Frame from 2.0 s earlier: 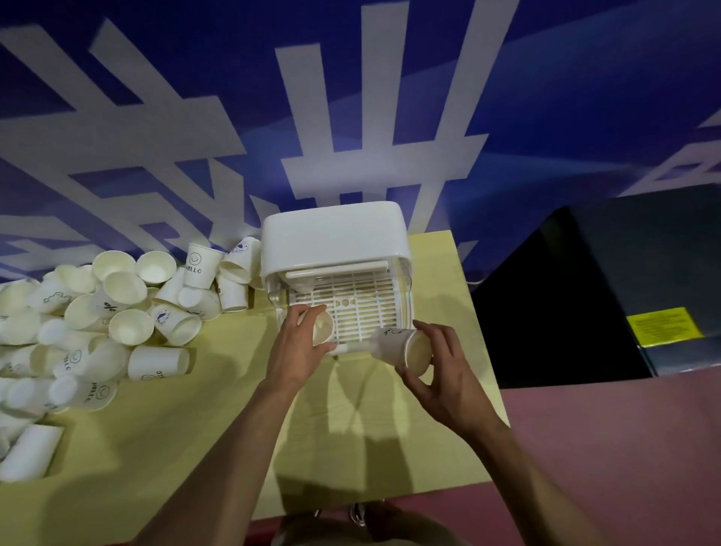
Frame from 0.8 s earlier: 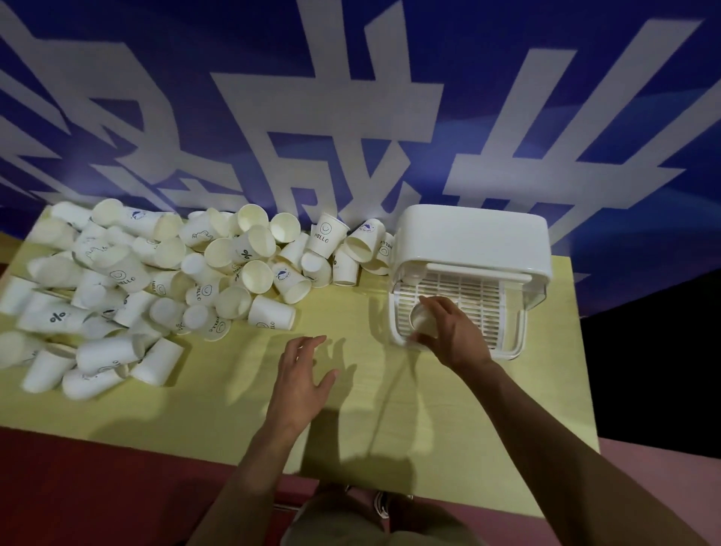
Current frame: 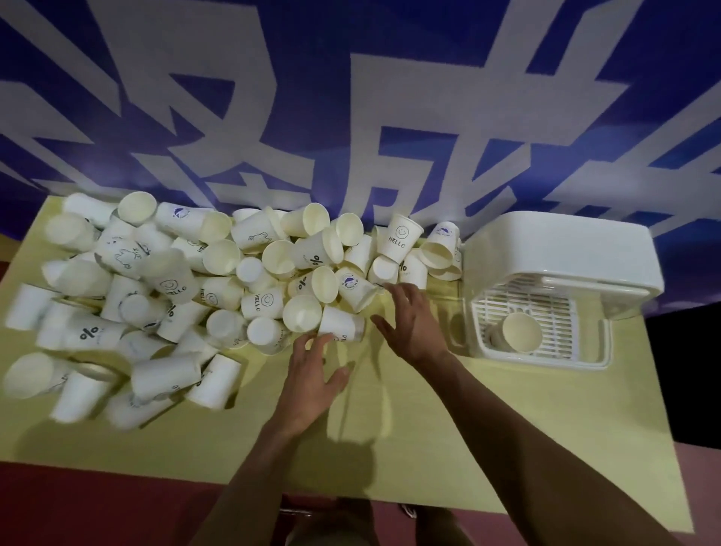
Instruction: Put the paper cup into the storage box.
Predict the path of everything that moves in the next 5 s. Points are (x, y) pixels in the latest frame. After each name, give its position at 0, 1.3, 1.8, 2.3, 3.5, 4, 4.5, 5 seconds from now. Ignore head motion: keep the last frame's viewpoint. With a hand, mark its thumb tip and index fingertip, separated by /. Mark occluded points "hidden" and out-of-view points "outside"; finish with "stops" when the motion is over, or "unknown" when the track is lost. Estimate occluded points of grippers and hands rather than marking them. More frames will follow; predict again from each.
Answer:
white paper cup with black lettering: (341, 324) (349, 370) (407, 363) (533, 321) (541, 335) hidden hidden hidden
paper cup with blue logo: (356, 289) (397, 335) (477, 352) (627, 382) (572, 333) (519, 327) stops
paper cup with percent sign: (215, 382) (215, 382) (215, 382) (215, 382) (215, 382) (215, 382) (215, 382) (380, 309)
left hand: (346, 369)/(332, 337) (358, 398)/(365, 371) (416, 392)/(422, 382) (538, 354)/(545, 348) (518, 353)/(519, 343) (454, 389)/(450, 379) (392, 366)/(388, 348) (337, 324)/(341, 288)
right hand: (375, 322)/(388, 290) (396, 351)/(412, 322) (485, 372)/(506, 336) (636, 407)/(671, 373) (584, 351)/(596, 308) (517, 352)/(520, 311) (463, 351)/(473, 312) (384, 333)/(399, 308)

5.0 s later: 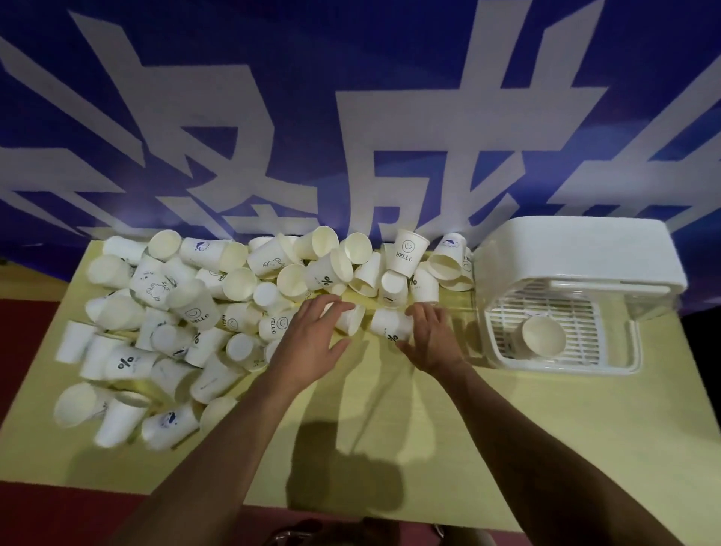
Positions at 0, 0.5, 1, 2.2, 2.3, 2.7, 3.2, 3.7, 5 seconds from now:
paper cup with percent sign: (391, 324) (416, 363) (438, 357) (644, 389) (644, 384) (592, 345) (529, 336) hidden (539, 337)
paper cup with percent sign: (344, 317) (351, 318) (378, 329) (541, 339) (536, 338) (535, 336) hidden hidden hidden
white paper cup: (309, 345) (309, 345) (309, 345) (309, 345) (309, 345) (309, 345) (309, 345) (309, 345) (351, 368)
left hand: (348, 342)/(350, 306) (337, 331)/(361, 297) (378, 346)/(386, 307) (571, 368)/(551, 314) (571, 366)/(544, 312) (561, 367)/(541, 315) (519, 397)/(503, 361) (448, 399)/(435, 363) (285, 375)/(283, 335)
right hand: (398, 348)/(412, 322) (412, 383)/(429, 353) (440, 374)/(459, 341) (705, 425)/outside (703, 419)/outside (642, 372)/(655, 324) (542, 360)/(542, 316) (524, 361)/(536, 317) (336, 395)/(344, 346)

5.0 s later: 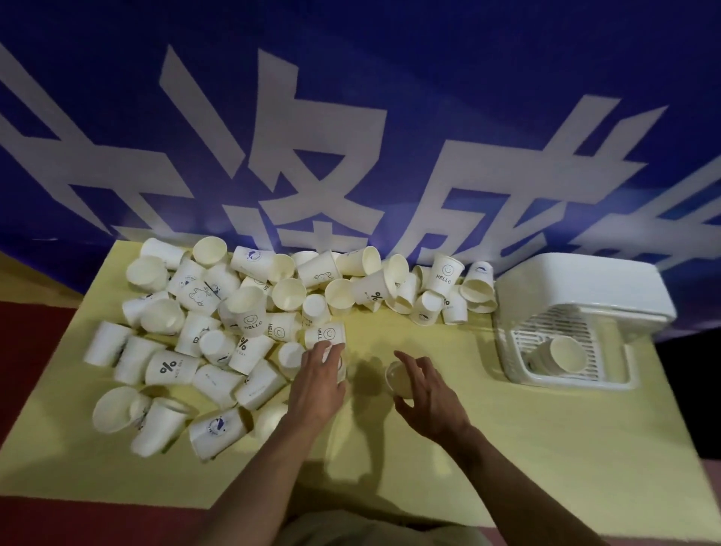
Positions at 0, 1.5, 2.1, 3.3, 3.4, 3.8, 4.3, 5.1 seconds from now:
paper cup with black drawing: (333, 365) (426, 407) (590, 360) (594, 358) (597, 360) (602, 359) hidden hidden
white paper cup: (400, 378) (500, 431) (598, 412) (679, 401) (671, 385) (601, 357) (559, 353) (568, 354)
left hand: (344, 383)/(341, 345) (433, 426)/(425, 375) (584, 387)/(591, 336) (590, 377)/(572, 336) (590, 382)/(572, 338) (578, 418)/(569, 384) (555, 426)/(542, 392) (334, 440)/(310, 410)
right hand: (393, 402)/(399, 357) (504, 450)/(513, 419) (608, 432)/(616, 392) (703, 412)/(705, 379) (696, 398)/(701, 364) (615, 373)/(614, 337) (565, 371)/(561, 330) (405, 395)/(400, 358)

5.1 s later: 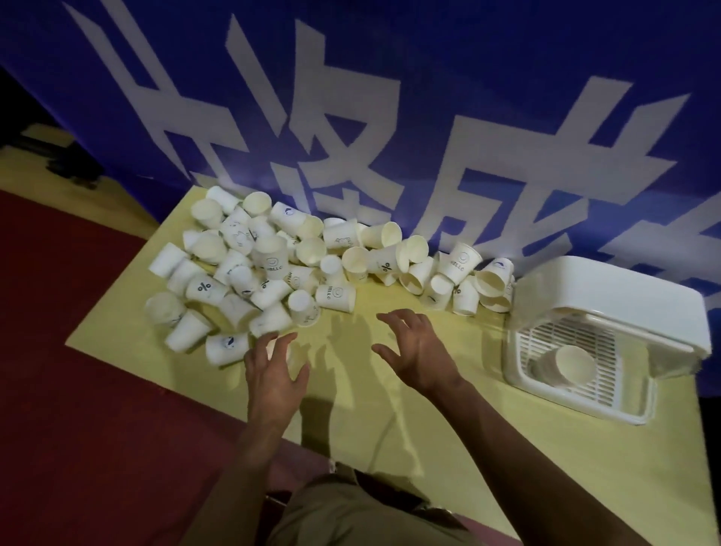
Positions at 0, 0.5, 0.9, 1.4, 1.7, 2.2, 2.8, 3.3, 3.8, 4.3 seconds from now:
white paper cup: (275, 353) (278, 352) (287, 355) (316, 355) (403, 359) (574, 366) (566, 363) (549, 363) hidden hidden
HELLO smiley paper cup: (336, 297) (336, 297) (336, 297) (366, 314) (462, 348) (649, 407) (667, 397) (632, 378) (570, 368) (577, 358)
left hand: (308, 372)/(294, 341) (286, 363)/(279, 338) (290, 368)/(280, 330) (332, 367)/(321, 329) (417, 373)/(411, 331) (610, 389)/(614, 350) (596, 388)/(606, 344) (586, 392)/(573, 337) (576, 398)/(566, 346) (577, 404)/(573, 343)
right hand: (375, 347)/(381, 316) (346, 339)/(359, 303) (339, 324)/(348, 287) (365, 331)/(378, 307) (463, 360)/(486, 333) (655, 424)/(682, 391) (687, 414)/(706, 382) (649, 397)/(666, 359) (582, 377)/(585, 342) (601, 396)/(609, 349)

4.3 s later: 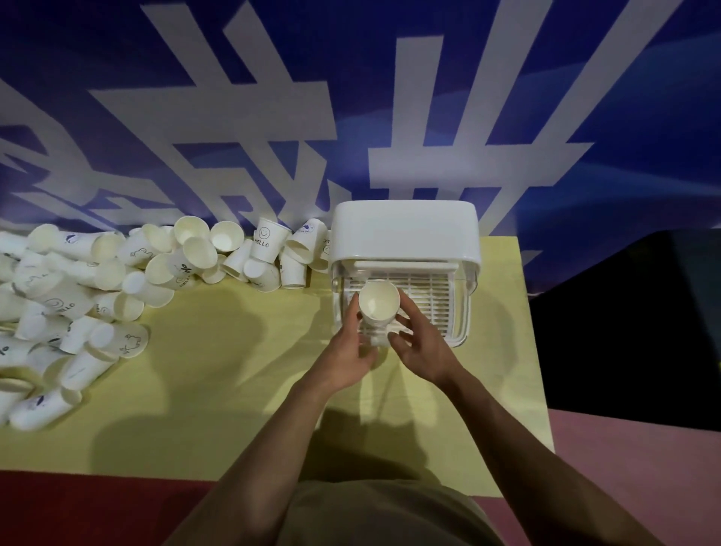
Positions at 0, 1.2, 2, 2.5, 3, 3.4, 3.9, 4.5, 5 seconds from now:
paper cup with blue logo: (44, 408) (44, 408) (44, 408) (47, 403) (73, 409) (68, 414) (110, 392) (320, 323) (364, 312)
paper cup with animal drawing: (119, 339) (119, 339) (119, 339) (119, 339) (140, 351) (171, 367) (211, 353) (392, 339) (421, 325)
left hand: (378, 351)/(361, 292) (389, 316)/(378, 270) (113, 416)/(78, 389) (29, 420)/(27, 402) (45, 449)/(52, 410) (54, 440)/(50, 399) (103, 416)/(91, 372) (324, 342)/(310, 294) (362, 332)/(370, 294)
right hand: (395, 336)/(392, 288) (410, 306)/(420, 279) (190, 381)/(186, 347) (97, 366)/(80, 330) (122, 368)/(125, 342) (142, 390)/(152, 343) (183, 382)/(202, 371) (372, 364)/(386, 364) (407, 345)/(416, 347)

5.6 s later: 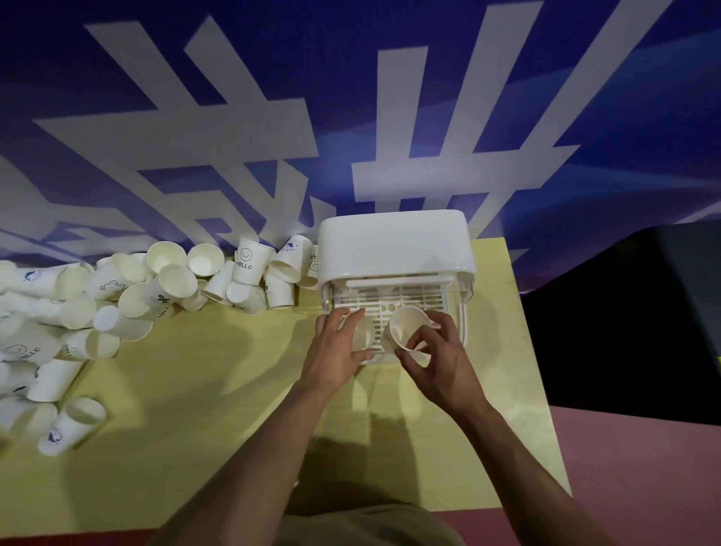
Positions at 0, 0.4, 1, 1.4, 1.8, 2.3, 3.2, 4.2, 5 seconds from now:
paper cup with animal drawing: (408, 329) (372, 321) (357, 329) stops
paper cup with small blue logo: (72, 426) (72, 426) (72, 426) (72, 426) (72, 426) (90, 421) (41, 437) (178, 401) (346, 327)
HELLO smiley paper cup: (89, 344) (89, 344) (89, 344) (89, 344) (89, 344) (89, 344) (95, 355) (232, 384) (418, 380)
left hand: (372, 353)/(360, 309) (343, 369)/(329, 333) (290, 395)/(273, 358) (185, 425)/(164, 394) (72, 467)/(40, 433) (74, 442)/(61, 412) (9, 457)/outside (166, 433)/(148, 387) (358, 352)/(341, 310)
right hand: (401, 350)/(415, 348) (363, 350)/(375, 342) (352, 365)/(365, 334) (257, 387)/(262, 356) (119, 418)/(118, 386) (76, 393)/(83, 353) (94, 367)/(95, 338) (213, 412)/(240, 373) (413, 407)/(437, 368)

